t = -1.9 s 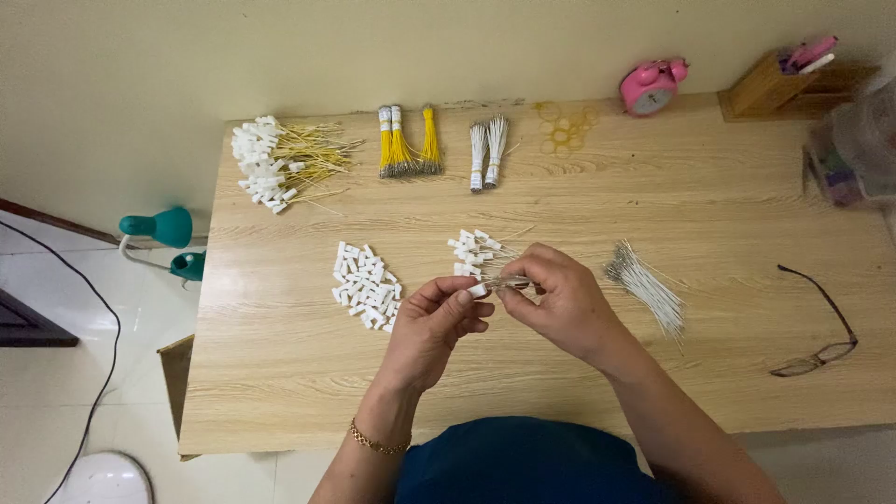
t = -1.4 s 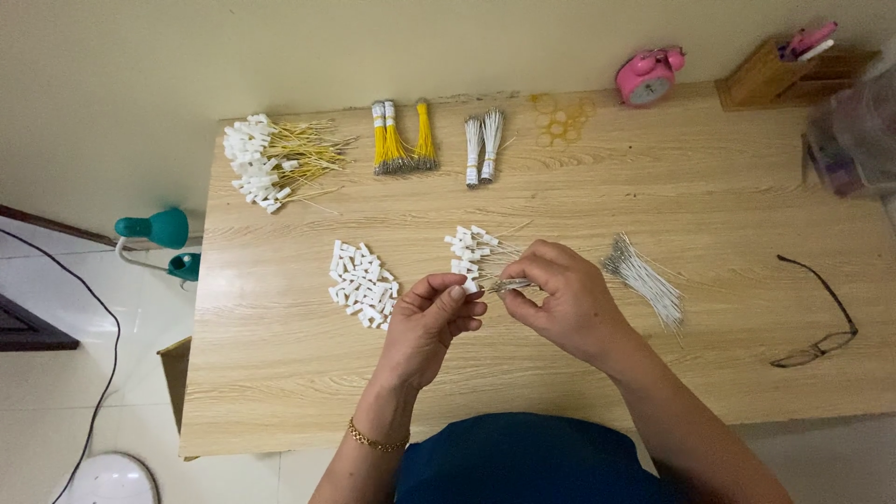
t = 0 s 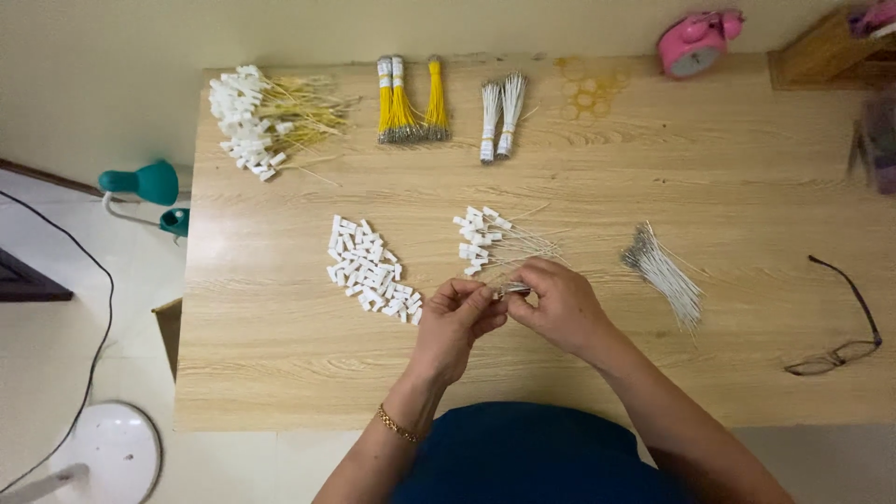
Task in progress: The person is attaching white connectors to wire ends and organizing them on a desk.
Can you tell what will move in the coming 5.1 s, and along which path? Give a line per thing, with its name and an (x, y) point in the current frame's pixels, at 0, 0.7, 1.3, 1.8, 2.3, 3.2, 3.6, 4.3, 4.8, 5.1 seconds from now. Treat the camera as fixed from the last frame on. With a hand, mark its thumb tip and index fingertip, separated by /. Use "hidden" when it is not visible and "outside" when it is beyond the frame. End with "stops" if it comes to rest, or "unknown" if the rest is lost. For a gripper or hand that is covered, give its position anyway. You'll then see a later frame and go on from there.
small bunch of white wires: (517, 288) (498, 262) (525, 255) (540, 265) (547, 274) (537, 274) (529, 277) (517, 271) (507, 251) (519, 233)
white plastic connector: (496, 293) (474, 260) hidden hidden hidden hidden hidden hidden hidden hidden
white plastic connector: hidden hidden hidden (471, 260) (493, 286) (483, 266) (489, 269) (490, 270) hidden hidden
left hand: (481, 291)/(484, 289) (422, 280)/(409, 266) (398, 289)/(388, 280) (476, 270)/(471, 247) (491, 276)/(500, 274) (462, 263)/(469, 253) (468, 266)/(474, 256) (476, 270)/(481, 269) (393, 267)/(394, 257) (400, 261)/(396, 256)
right hand: (511, 300)/(512, 286) (493, 272)/(491, 261) (513, 264)/(511, 264) (518, 270)/(515, 267) (528, 264)/(524, 267) (512, 286)/(515, 276) (508, 287)/(516, 273) (503, 281)/(506, 268) (499, 255)/(511, 266) (519, 233)/(514, 227)

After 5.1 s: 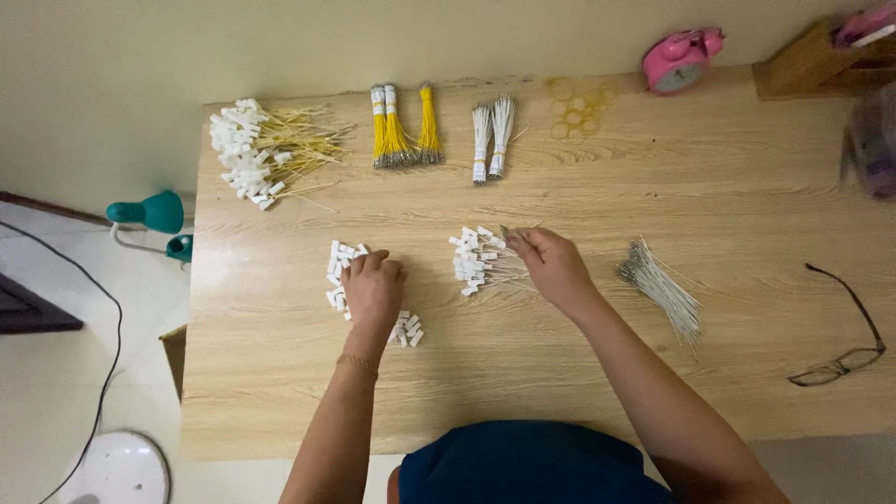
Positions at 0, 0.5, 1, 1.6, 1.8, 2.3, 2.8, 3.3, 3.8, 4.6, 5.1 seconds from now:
small bunch of white wires: (515, 241) (510, 264) (520, 262) (532, 265) (528, 267) (522, 269) (523, 271) (521, 268) (515, 269) (583, 225) (544, 263)
white plastic connector: hidden (486, 271) (484, 271) (486, 269) (486, 272) (476, 267) (481, 271) (484, 274) (491, 269) (466, 264) hidden
left hand: (400, 271)/(396, 266) (482, 266)/(487, 254) (483, 269)/(492, 263) (474, 274)/(484, 262) (472, 274)/(484, 263) (463, 268)/(479, 258) (465, 272)/(480, 262) (468, 275)/(482, 265) (480, 272)/(487, 268) (467, 276)/(454, 255) (386, 269)/(385, 264)
right hand: (516, 241)/(510, 235) (502, 275)/(496, 273) (505, 274)/(500, 270) (518, 276)/(517, 268) (515, 278)/(519, 271) (507, 280)/(509, 274) (507, 281)/(513, 272) (504, 278)/(507, 277) (503, 277)/(504, 273) (570, 222)/(562, 216) (523, 270)/(523, 269)

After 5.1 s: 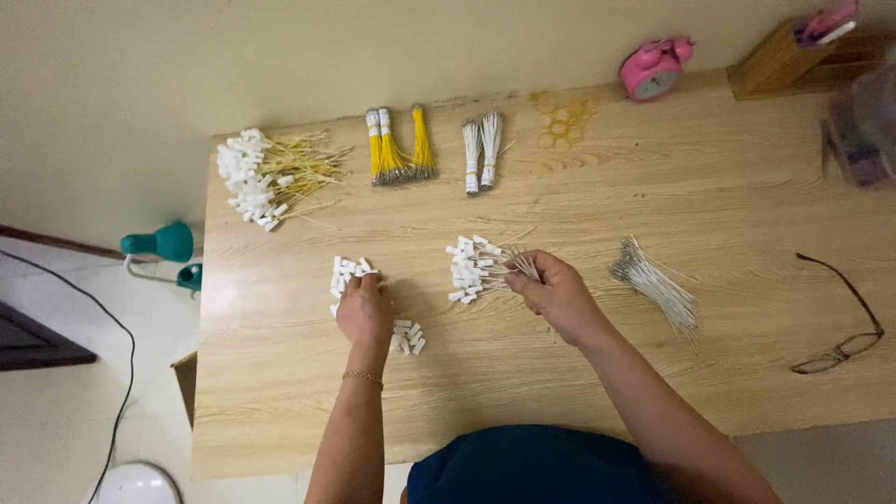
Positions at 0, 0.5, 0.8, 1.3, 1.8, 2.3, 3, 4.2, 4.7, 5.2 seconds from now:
small bunch of white wires: (529, 269) (522, 266) (520, 276) (515, 277) (508, 276) (512, 273) (503, 280) (489, 282) (493, 261) (511, 266)
left hand: (379, 284)/(378, 279) (451, 267)/(454, 255) (446, 272)/(449, 262) (454, 277)/(457, 259) (458, 276)/(461, 261) (455, 275)/(459, 261) (457, 275)/(460, 262) (460, 286)/(462, 276) (375, 317)/(372, 312) (443, 271)/(450, 258)
right hand: (509, 277)/(509, 276) (500, 276)/(496, 274) (495, 283)/(496, 282) (496, 286)/(502, 283) (492, 285)/(500, 278) (499, 285)/(506, 278) (489, 292)/(492, 282) (480, 292)/(485, 287) (491, 267)/(486, 257) (491, 274)/(495, 281)

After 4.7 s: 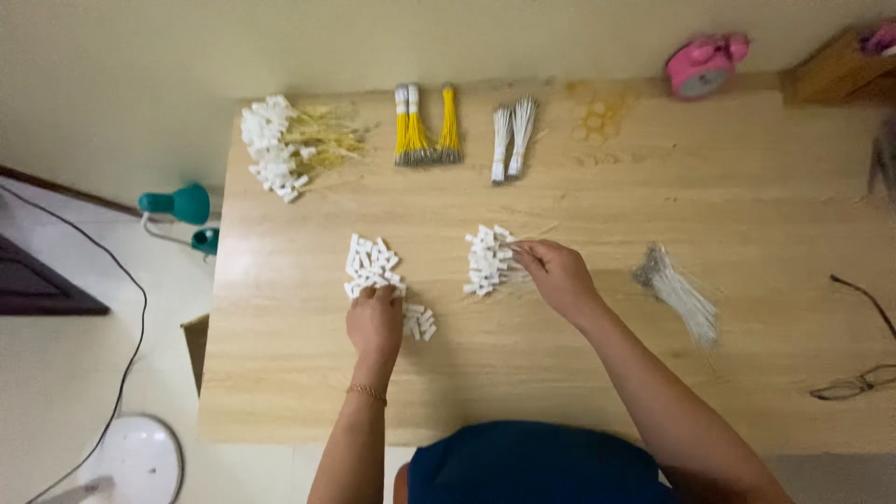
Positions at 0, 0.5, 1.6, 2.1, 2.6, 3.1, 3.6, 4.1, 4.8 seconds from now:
small bunch of white wires: (521, 251) (544, 258) (558, 263) (535, 272) (525, 268) (517, 262) (548, 249) (549, 277) (550, 276)
white plastic connector: hidden (473, 254) (497, 264) (496, 266) (496, 267) hidden hidden hidden hidden
left hand: (395, 297)/(392, 292) (473, 258)/(480, 245) (475, 254)/(501, 257) (477, 254)/(504, 259) (480, 255)/(496, 265) (419, 290)/(418, 282) (447, 313)/(437, 302) (455, 319)/(450, 306) (490, 285)/(491, 275)
right hand: (519, 256)/(514, 246) (522, 266)/(525, 272) (533, 271)/(532, 267) (521, 283)/(525, 269) (513, 277)/(518, 270) (517, 267)/(515, 261) (541, 254)/(537, 248) (531, 285)/(533, 280) (529, 284)/(528, 279)

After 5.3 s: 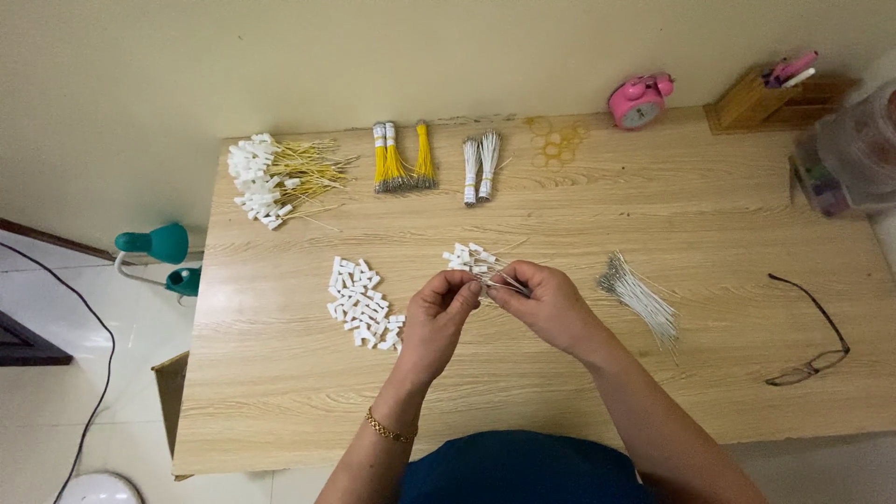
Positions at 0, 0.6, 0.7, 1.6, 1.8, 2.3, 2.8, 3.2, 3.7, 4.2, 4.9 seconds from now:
left hand: (475, 287)/(479, 284) (475, 283)/(481, 282) (475, 283)/(480, 282) (478, 280)/(479, 273) (477, 279)/(481, 277) (480, 281)/(488, 274) (450, 267)/(458, 263) (455, 268)/(463, 268) stops
right hand: (492, 292)/(496, 293) (493, 280)/(486, 279) (493, 281)/(488, 283) (493, 290)/(496, 290) (489, 293)/(489, 291) (496, 282)/(491, 277) (500, 283)/(501, 278) (495, 287)/(500, 277) (492, 290)/(495, 278) (485, 292)/(487, 279) (487, 284)/(493, 274)

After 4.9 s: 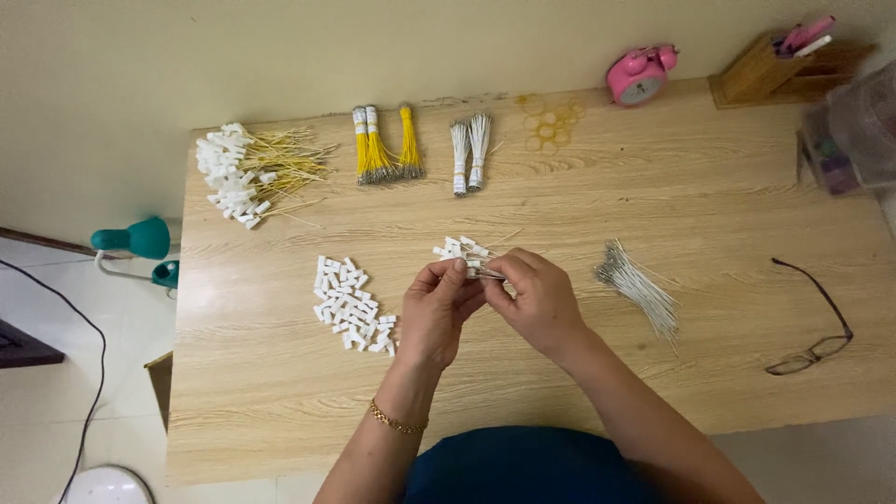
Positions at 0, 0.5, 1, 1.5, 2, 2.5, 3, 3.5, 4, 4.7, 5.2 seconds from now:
small bunch of white wires: (491, 273) (501, 264) (528, 268) (502, 298) (503, 289) (511, 289) (506, 293) (499, 295) (487, 289) (491, 270) (506, 277)
left hand: (456, 263)/(462, 266) (459, 264)/(459, 268) (424, 296)/(421, 285) (426, 328)/(428, 313) (452, 281)/(451, 274) (440, 281)/(447, 268) (437, 275)/(456, 285) (450, 278)/(459, 289) (451, 276)/(456, 291) (398, 317)/(390, 312) (468, 289)/(470, 275)
right hand: (484, 280)/(489, 269) (496, 266)/(491, 264) (523, 273)/(523, 276) (489, 303)/(487, 305) (495, 296)/(494, 292) (495, 297)/(497, 292) (490, 305)/(494, 295) (482, 307)/(485, 295) (479, 297)/(487, 291) (487, 275)/(489, 271) (491, 287)/(488, 282)

